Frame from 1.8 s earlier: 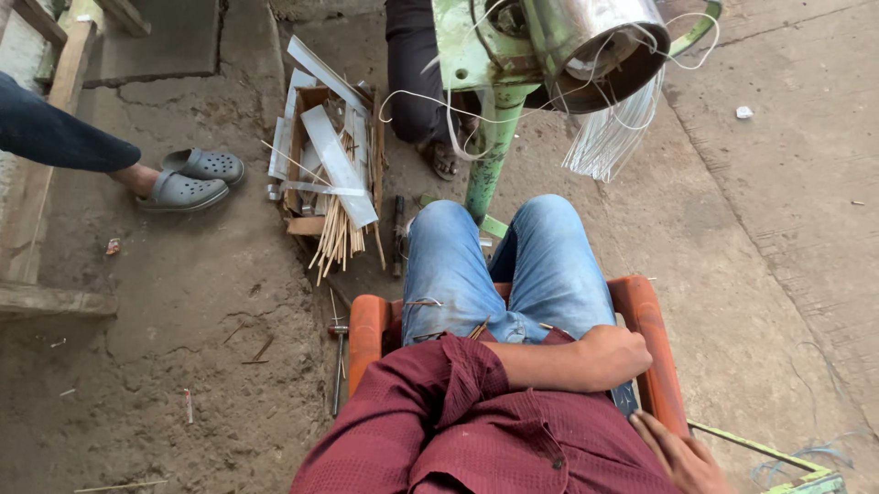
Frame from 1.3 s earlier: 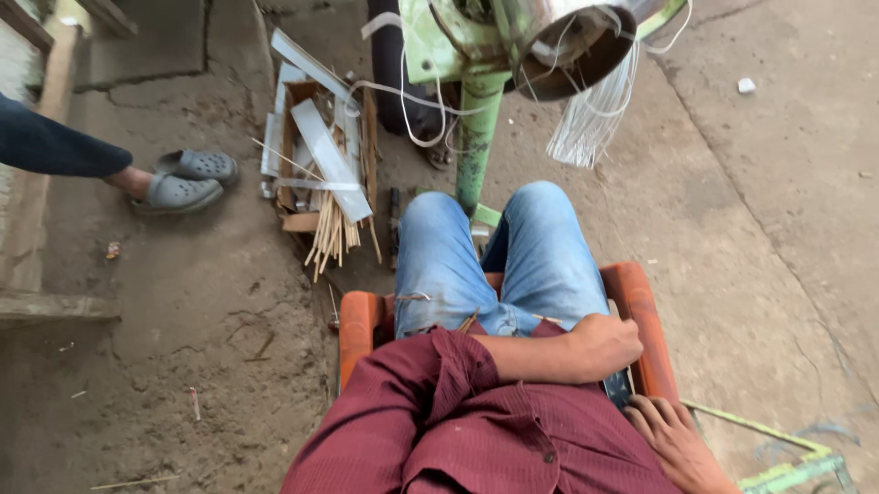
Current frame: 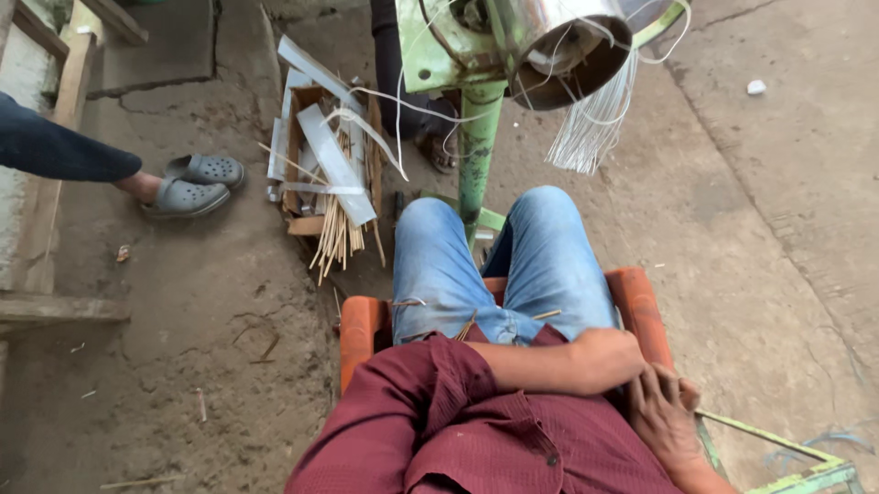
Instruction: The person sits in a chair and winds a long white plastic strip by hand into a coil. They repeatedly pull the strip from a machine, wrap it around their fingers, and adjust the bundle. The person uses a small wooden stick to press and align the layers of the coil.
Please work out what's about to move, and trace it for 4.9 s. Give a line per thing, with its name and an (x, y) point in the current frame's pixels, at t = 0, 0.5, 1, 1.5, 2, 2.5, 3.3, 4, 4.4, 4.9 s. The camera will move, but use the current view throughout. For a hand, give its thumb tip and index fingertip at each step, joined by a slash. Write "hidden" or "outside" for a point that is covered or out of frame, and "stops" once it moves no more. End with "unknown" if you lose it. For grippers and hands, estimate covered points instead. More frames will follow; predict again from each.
coil of white strands: (593, 117) (593, 117) (593, 117) (593, 117) (593, 117) (593, 117) (713, 26) (585, 236) (555, 227) (494, 250)
left hand: (625, 366)/(620, 369) (509, 148)/(544, 114) (465, 73)/(469, 53) (474, 82)/(476, 60) (478, 87)/(500, 50) (479, 88)/(508, 48) (677, 14)/(705, 5) (573, 198)/(584, 155) (445, 261)/(479, 251) (419, 274)/(461, 297)
right hand: (629, 396)/(632, 370) (623, 252)/(632, 229) (530, 63)/(537, 45) (520, 81)/(519, 30) (552, 36)/outside (536, 38)/outside (683, 275)/(687, 257) (699, 212)/(670, 210) (674, 202)/(647, 215) (510, 240)/(497, 189)

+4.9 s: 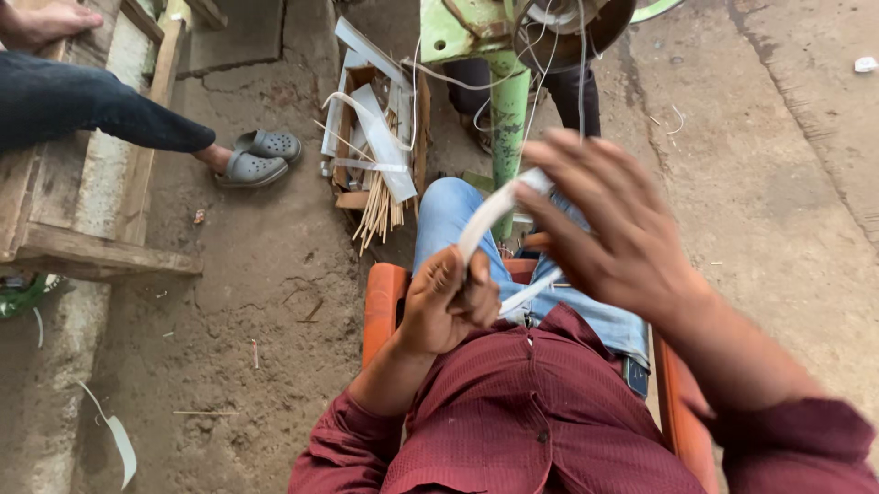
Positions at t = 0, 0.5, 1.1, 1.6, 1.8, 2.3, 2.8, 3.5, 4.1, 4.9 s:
coil of white strands: (515, 236) (527, 229) (522, 216) (537, 205) (548, 204) (554, 182) (539, 190) (502, 179) (586, 212) (575, 214)
left hand: (441, 256)/(480, 280) (448, 237)/(490, 270) (475, 250)/(500, 229) (453, 215)/(459, 109) (474, 211)/(485, 115) (470, 196)/(487, 111) (441, 181)/(441, 101) (408, 209)/(379, 133) (504, 211)/(513, 129) (497, 225)/(505, 150)
right hand: (527, 227)/(512, 175) (520, 223)/(497, 162) (532, 195)/(543, 170) (540, 294)/(658, 143) (544, 274)/(637, 165) (552, 265)/(591, 190) (561, 265)/(568, 253) (689, 137)/(672, 118) (560, 272)/(602, 191) (543, 285)/(546, 266)

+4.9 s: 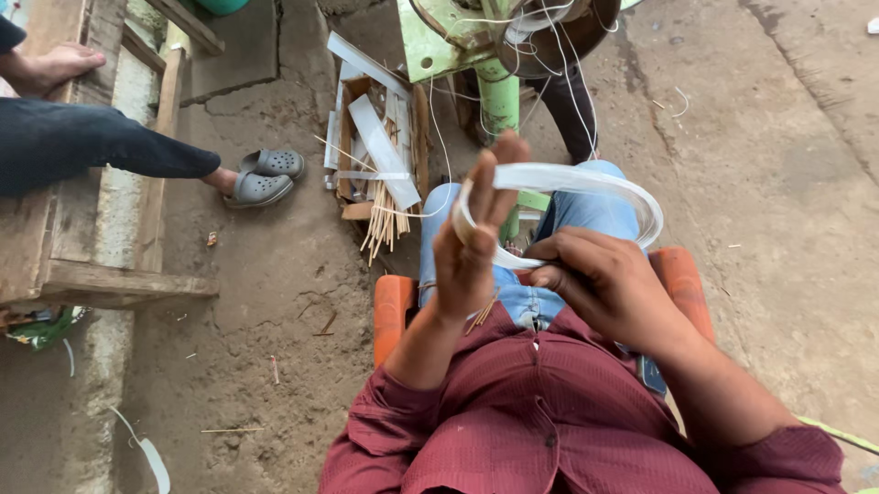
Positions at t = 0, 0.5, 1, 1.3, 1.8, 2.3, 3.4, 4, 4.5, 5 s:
coil of white strands: (558, 215) (557, 199) (537, 211) (548, 196) (550, 186) (561, 202) (587, 178) (581, 142) (588, 109) (580, 117)
left hand: (480, 232)/(484, 158) (475, 217)/(468, 140) (455, 211)/(468, 144) (459, 148)/(486, 93) (476, 137)/(512, 172) (462, 142)/(499, 167) (518, 109)/(556, 57) (553, 95)/(595, 46) (550, 52)/(607, 35) (536, 75)/(582, 34)
right hand: (534, 287)/(536, 268) (546, 263)/(550, 246) (615, 203)/(642, 162) (630, 211)/(597, 195) (595, 159)/(598, 147) (602, 141)/(606, 136) (626, 155)/(616, 109) (564, 241)/(643, 83) (621, 190)/(610, 108) (588, 191)/(617, 92)

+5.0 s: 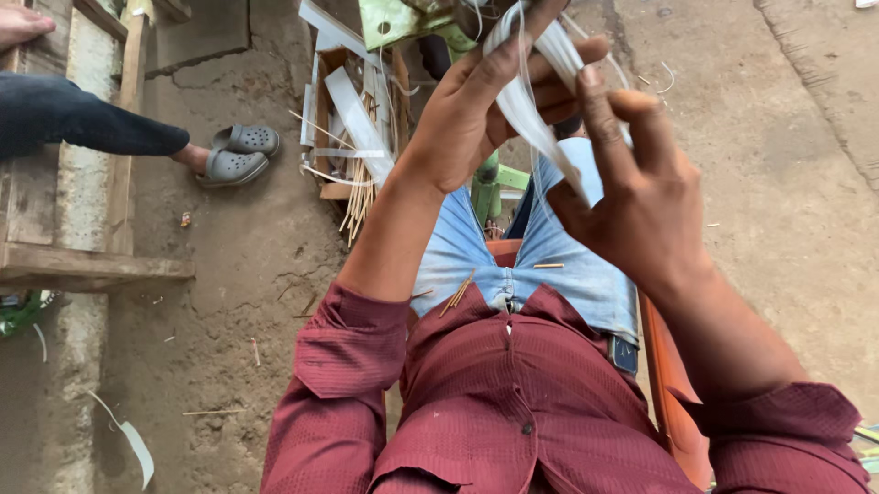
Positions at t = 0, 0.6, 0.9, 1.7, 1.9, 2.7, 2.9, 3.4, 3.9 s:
coil of white strands: (552, 96) (485, 171) (454, 171) (464, 182) (467, 181) (496, 170) (492, 168) (497, 172) (502, 189)
left hand: (503, 50)/(554, 5) (390, 128)/(426, 69) (350, 154)/(384, 90) (364, 157)/(400, 91) (370, 153)/(404, 87) (385, 142)/(419, 76) (388, 142)/(424, 69) (405, 148)/(431, 76) (399, 158)/(432, 88)
right hand: (562, 175)/(590, 68) (482, 75)/(527, 41) (424, 34)/(457, 8) (435, 32)/(446, 26) (439, 30)/(459, 32) (428, 16)/(463, 25) (476, 40)/(491, 15) (624, 152)/(639, 137) (560, 105)/(523, 89)

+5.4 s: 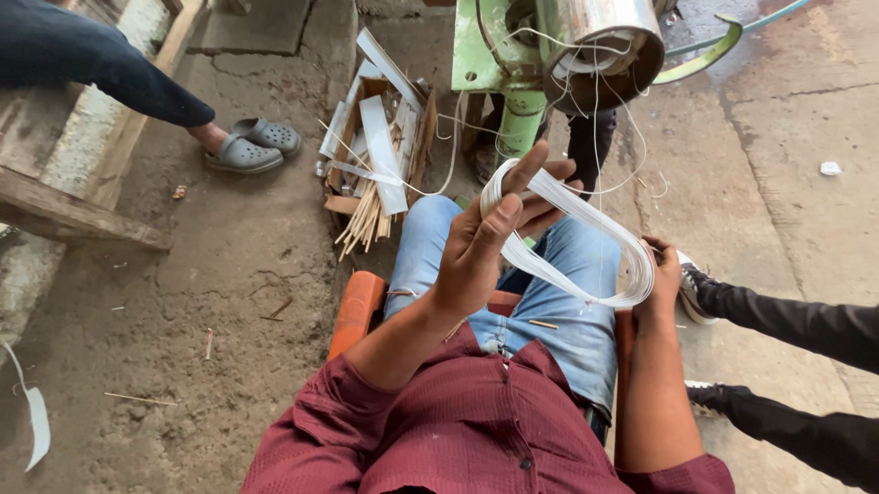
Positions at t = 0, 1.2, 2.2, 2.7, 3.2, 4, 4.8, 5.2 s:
right hand: (642, 242)/(644, 238) (650, 246)/(641, 235) (639, 249)/(636, 237) (632, 250)/(636, 240) (635, 251)/(635, 240) (630, 253)/(632, 243) (627, 254)/(627, 243) (620, 259)/(626, 248)

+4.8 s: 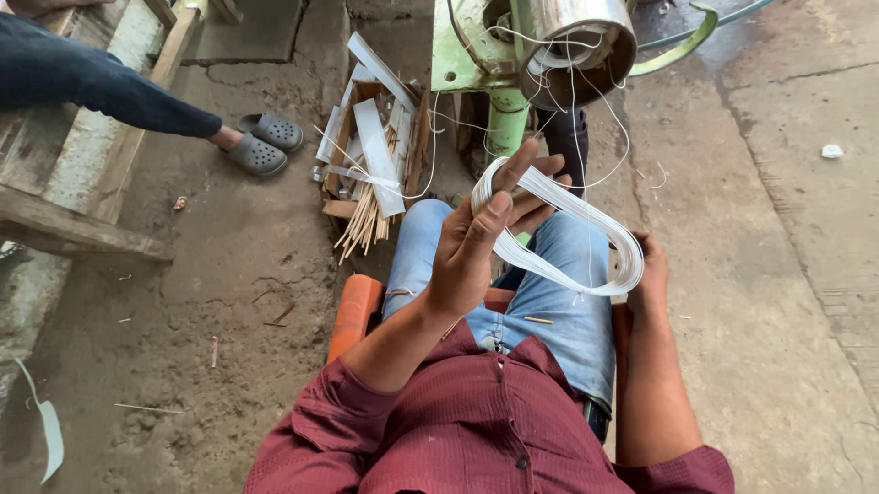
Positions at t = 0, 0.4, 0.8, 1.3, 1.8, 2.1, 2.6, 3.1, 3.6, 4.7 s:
coil of white strands: (558, 226) (562, 230) (557, 231) (552, 233) (553, 227) (552, 224) (537, 231) (539, 189) (515, 195) (514, 212)
left hand: (496, 200)/(531, 149) (495, 204)/(528, 150) (492, 205)/(524, 152) (484, 206)/(516, 150) (490, 201)/(523, 150) (489, 202)/(521, 149) (488, 199)/(519, 154) (549, 183)/(568, 142) (495, 175)/(515, 130) (491, 186)/(508, 143)
right hand: (623, 247)/(623, 236) (616, 252)/(622, 240) (697, 169)/(703, 157) (643, 227)/(644, 219) (614, 241)/(622, 239) (640, 222)/(641, 215) (519, 48)/(491, 9) (695, 171)/(682, 149) (604, 87)/(599, 72) (611, 66)/(616, 76)

